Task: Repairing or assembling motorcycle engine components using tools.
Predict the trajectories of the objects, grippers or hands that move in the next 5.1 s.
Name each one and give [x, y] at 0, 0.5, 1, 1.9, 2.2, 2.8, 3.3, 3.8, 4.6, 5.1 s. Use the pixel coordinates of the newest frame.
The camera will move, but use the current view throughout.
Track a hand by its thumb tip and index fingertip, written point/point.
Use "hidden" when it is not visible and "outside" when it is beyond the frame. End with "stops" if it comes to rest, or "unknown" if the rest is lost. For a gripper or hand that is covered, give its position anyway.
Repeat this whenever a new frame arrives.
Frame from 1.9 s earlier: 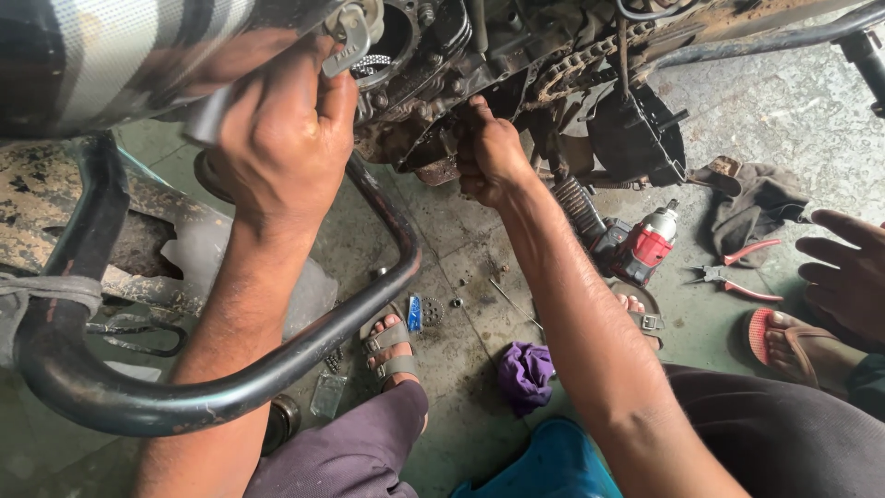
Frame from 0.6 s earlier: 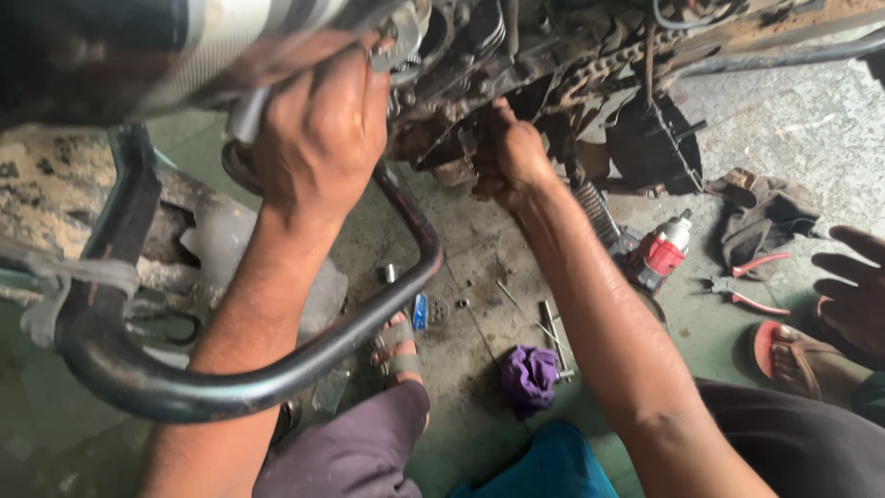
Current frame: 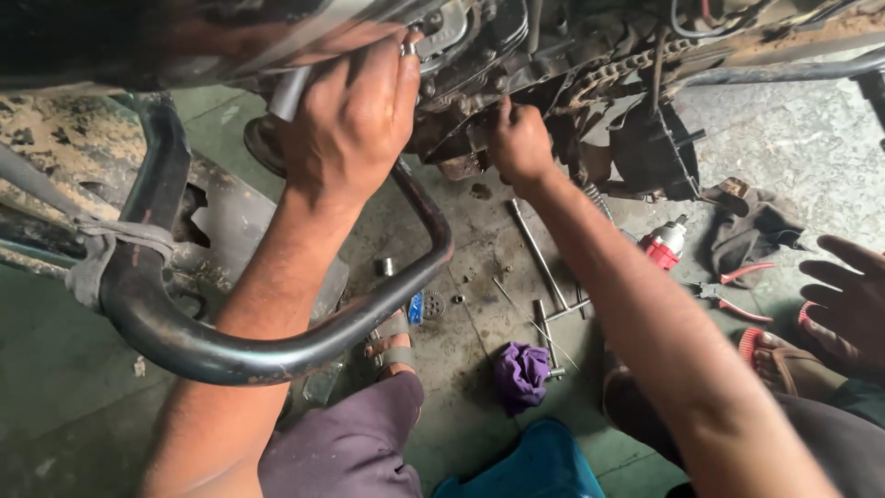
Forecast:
metal timing chain: [409, 48] [421, 48] hidden hidden [417, 50] [409, 45] [402, 41] [422, 44] [451, 49] [461, 35]
left hand: [402, 59]/[399, 39] [409, 63]/[399, 58] [409, 63]/[413, 50] [407, 67]/[405, 57] [406, 66]/[401, 66] [401, 62]/[403, 47] [402, 58]/[405, 66] [420, 52]/[411, 71] [426, 52]/[415, 50] [437, 38]/[430, 35]
right hand: [502, 98]/[494, 130] [514, 95]/[500, 131] [501, 103]/[491, 125] [499, 116]/[487, 128] [516, 118]/[492, 138] [462, 161]/[490, 126] [510, 122]/[487, 135] [509, 104]/[491, 130] [448, 167]/[489, 116] [443, 167]/[492, 110]

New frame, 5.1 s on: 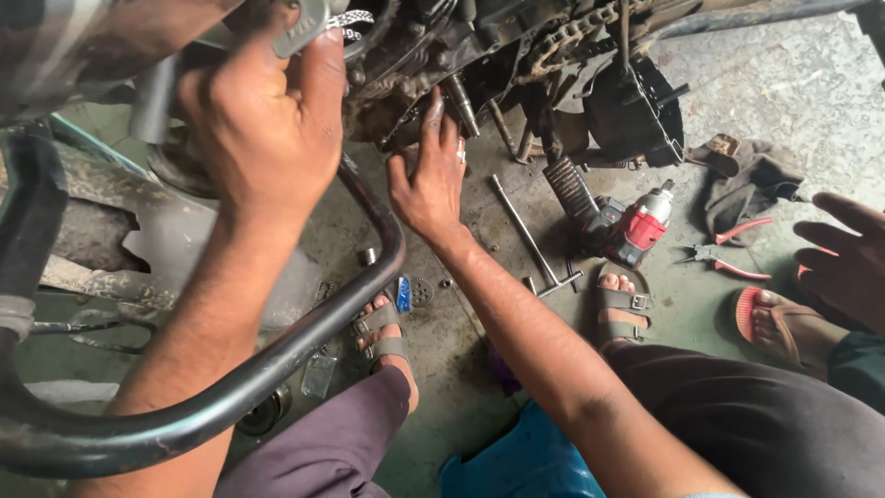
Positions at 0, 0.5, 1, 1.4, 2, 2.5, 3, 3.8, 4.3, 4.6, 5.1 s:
metal timing chain: [351, 24] [360, 25] [350, 28] [346, 24] [374, 18] [402, 32] [359, 31] [393, 36] [430, 43] [398, 56] [388, 54]
left hand: [321, 32]/[312, 29] [317, 33]/[313, 23] [307, 30]/[306, 24] [312, 30]/[315, 12] [334, 17]/[346, 24] [374, 21]/[378, 27] [318, 44]/[325, 51] [338, 64]/[364, 97] [395, 26]/[405, 33] [375, 86]/[360, 75] [347, 85]/[356, 84]
right hand: [400, 160]/[442, 89] [400, 166]/[445, 90] [412, 161]/[442, 109] [411, 156]/[445, 92] [400, 157]/[452, 99] [399, 149]/[461, 107] [393, 153]/[456, 102] [426, 151]/[468, 110] [420, 169]/[475, 112] [422, 176]/[467, 111] [426, 175]/[472, 119]

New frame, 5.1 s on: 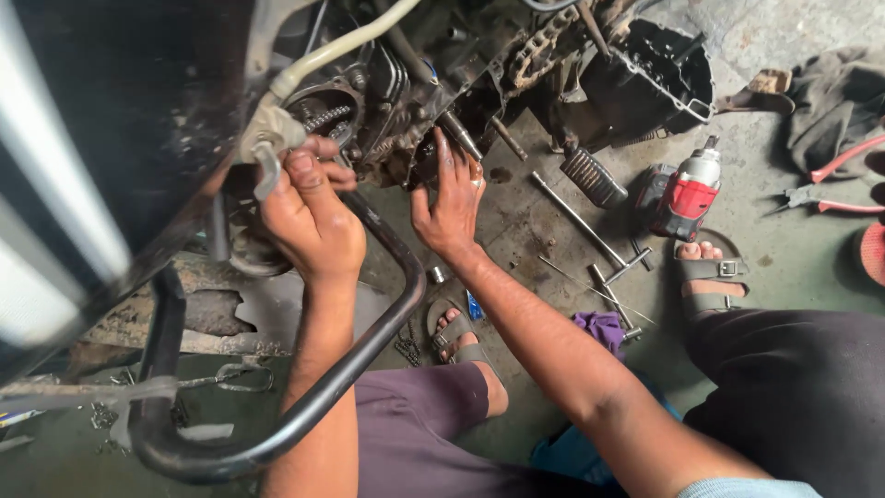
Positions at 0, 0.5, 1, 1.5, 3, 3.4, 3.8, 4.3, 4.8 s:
metal timing chain: [326, 122] [323, 123] [333, 116] [332, 118] [333, 140] [315, 136] [324, 131] [328, 132] [330, 119]
left hand: [300, 158]/[314, 150] [305, 132]/[311, 124] [311, 119]/[323, 122] [309, 164]/[328, 148] [308, 153]/[324, 162] [284, 167]/[311, 170] [292, 148]/[310, 150] [300, 148]/[314, 144] [304, 149]/[310, 133]
right hand: [421, 189]/[442, 131] [418, 196]/[437, 131] [413, 193]/[444, 130] [422, 193]/[443, 128] [423, 196]/[437, 132] [423, 192]/[435, 132] [417, 192]/[440, 132] [428, 185]/[434, 137] [368, 180]/[366, 138]

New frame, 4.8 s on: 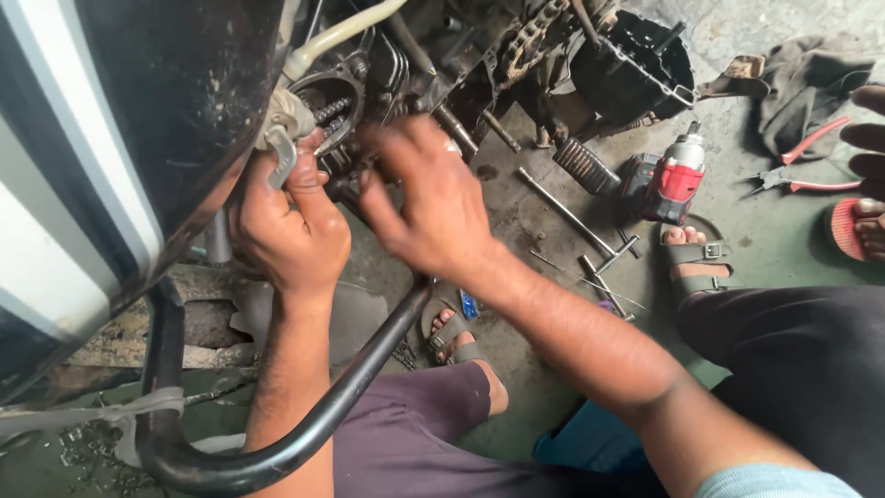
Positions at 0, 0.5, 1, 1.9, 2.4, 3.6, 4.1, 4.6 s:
metal timing chain: [330, 118] [334, 106] [332, 111] [328, 120] [327, 129] [286, 190] [299, 169] [311, 148]
left hand: [305, 149]/[309, 133] [313, 156]/[302, 138] [317, 161]/[303, 136] [308, 150]/[321, 163] [312, 153]/[306, 139] [315, 237]/[311, 226] outside [325, 164]/[328, 152]
right hand: [371, 180]/[367, 136] [319, 110]/[304, 134] [294, 122]/[288, 140] [407, 192]/[390, 181] [561, 272]/[562, 263] outside outside outside

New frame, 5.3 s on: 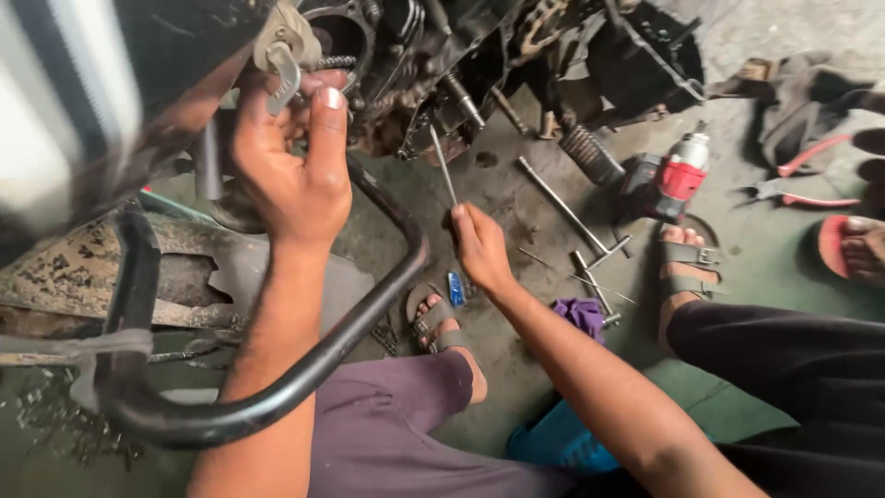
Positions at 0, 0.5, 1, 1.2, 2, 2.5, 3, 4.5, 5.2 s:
metal timing chain: [336, 65] [343, 63] [345, 62] [355, 62] [355, 72] [347, 87] [356, 43] [378, 42] [347, 66]
teal-handled screwdriver: [455, 208] [435, 177] [432, 161] [431, 163] [424, 160] [460, 159] [456, 180] [451, 136] [457, 218]
left hand: [329, 100]/[318, 89] [320, 93]/[310, 73] [317, 93]/[318, 83] [328, 90]/[327, 80] [326, 95]/[306, 89] [393, 222]/[380, 211] [306, 143]/[318, 120] [327, 141]/[347, 119] [323, 169]/[318, 144]
right hand: [459, 210]/[451, 227] [430, 177]/[422, 194] [444, 155]/[426, 187] [442, 155]/[424, 192] [440, 146]/[421, 179] [478, 131]/[451, 165] [461, 166]/[447, 188] [458, 131]/[439, 163] [451, 160]/[449, 166]

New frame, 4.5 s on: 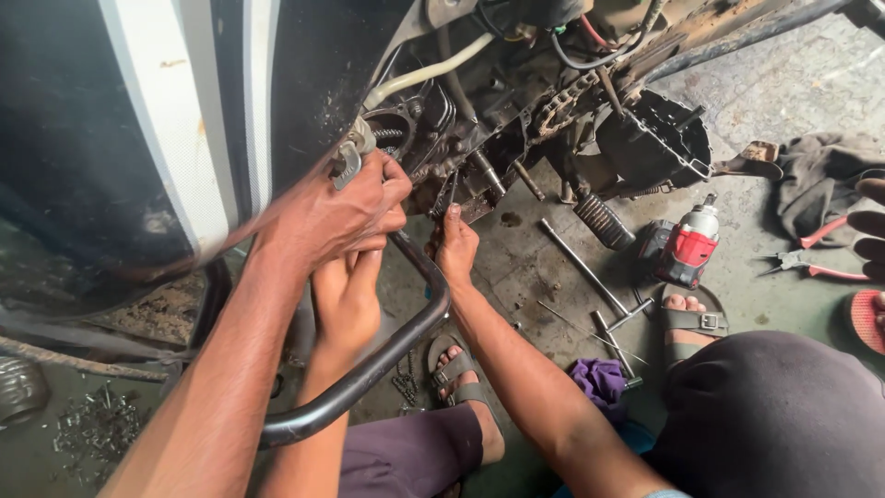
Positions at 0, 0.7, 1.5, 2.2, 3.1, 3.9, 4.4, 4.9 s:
metal timing chain: [389, 140] [364, 156] [368, 159] hidden hidden hidden hidden hidden
teal-handled screwdriver: [451, 208] [453, 278] [500, 254] [539, 197] [510, 197] [514, 178] [517, 213] [509, 218]
left hand: [344, 212]/[360, 196] [338, 235]/[335, 215] [362, 230]/[346, 226] [314, 207]/[318, 184] [342, 197]/[337, 179] [335, 200]/[331, 179] [365, 196]/[342, 162] [361, 196]/[336, 163]
right hand: [457, 203]/[440, 230] [449, 229]/[449, 233] [501, 256]/[504, 256] [559, 220]/[543, 178] [531, 225]/[508, 188] [527, 199]/[515, 165] [528, 231]/[519, 197] [518, 238]/[506, 206]

